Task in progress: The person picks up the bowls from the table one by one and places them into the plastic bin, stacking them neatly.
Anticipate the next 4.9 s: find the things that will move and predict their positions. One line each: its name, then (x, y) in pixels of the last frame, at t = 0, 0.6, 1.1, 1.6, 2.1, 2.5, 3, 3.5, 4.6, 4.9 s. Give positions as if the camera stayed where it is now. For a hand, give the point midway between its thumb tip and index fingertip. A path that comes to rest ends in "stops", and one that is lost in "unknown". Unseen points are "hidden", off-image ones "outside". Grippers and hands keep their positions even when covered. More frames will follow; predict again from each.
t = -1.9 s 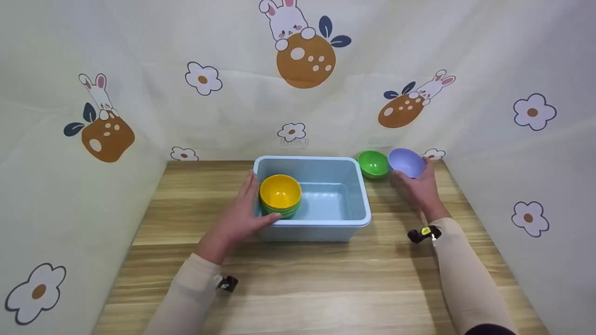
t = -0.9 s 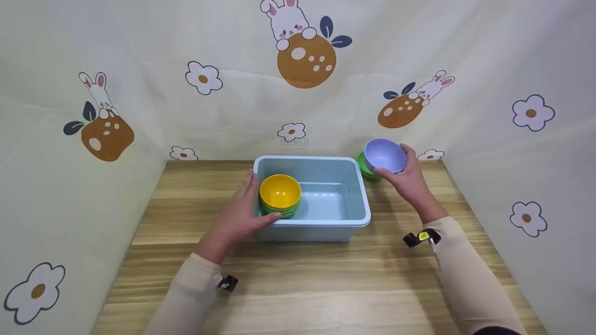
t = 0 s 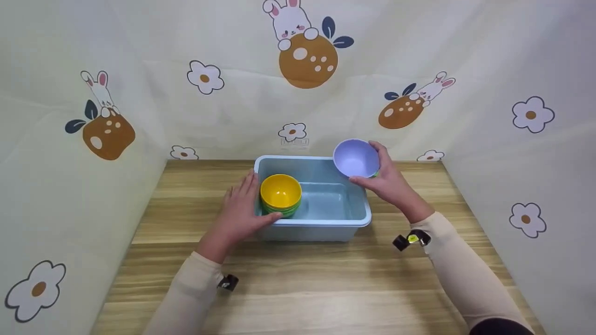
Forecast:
purple bowl: (356, 159) (336, 163) (322, 167) (306, 172) (296, 171) (288, 174) (283, 179) (280, 184) stops
right hand: (356, 163) (334, 167) (320, 169) (304, 172) (293, 171) (286, 175) (281, 179) (278, 185) (280, 189) (280, 190)

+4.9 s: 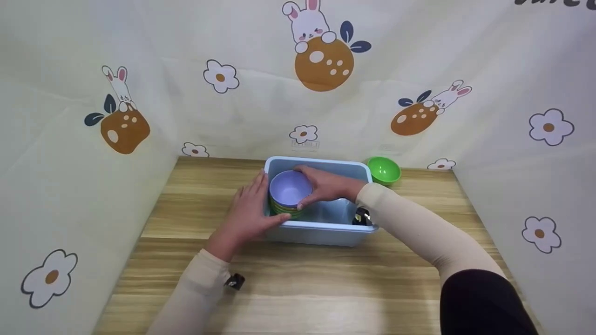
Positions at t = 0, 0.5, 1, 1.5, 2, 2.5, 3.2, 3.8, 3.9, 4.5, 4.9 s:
right hand: (289, 191) (291, 189) (305, 183) (338, 166) (371, 167) (384, 174) (390, 175) (388, 175) (387, 174) (384, 172) (382, 172)

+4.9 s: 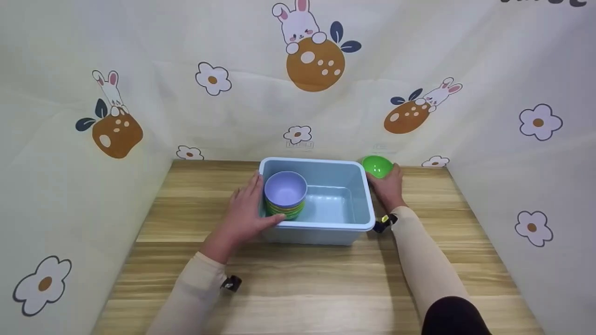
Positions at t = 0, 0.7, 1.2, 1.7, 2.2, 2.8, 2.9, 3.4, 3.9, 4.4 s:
green bowl: (376, 168) (377, 170) (380, 171) (382, 169) (384, 165) (381, 156) (379, 155) (366, 154) (353, 156) (341, 160)
right hand: (376, 171) (376, 173) (377, 175) (378, 171) (382, 167) (380, 157) (379, 157) (364, 155) (350, 158) (338, 161)

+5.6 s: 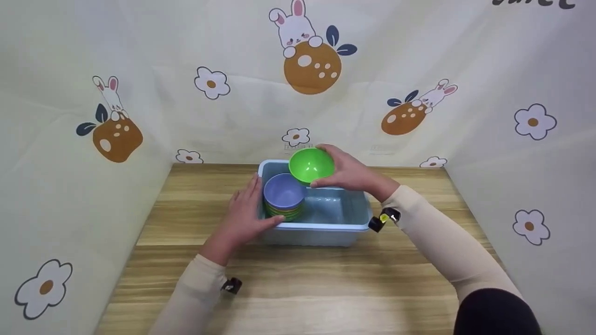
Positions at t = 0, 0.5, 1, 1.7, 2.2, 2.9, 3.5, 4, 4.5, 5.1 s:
green bowl: (311, 167) (300, 167) (291, 171) (286, 176) (284, 183) (283, 186) stops
right hand: (309, 169) (297, 169) (288, 173) (282, 178) (281, 186) (279, 190) (280, 191) (280, 192) (281, 192) (307, 172)

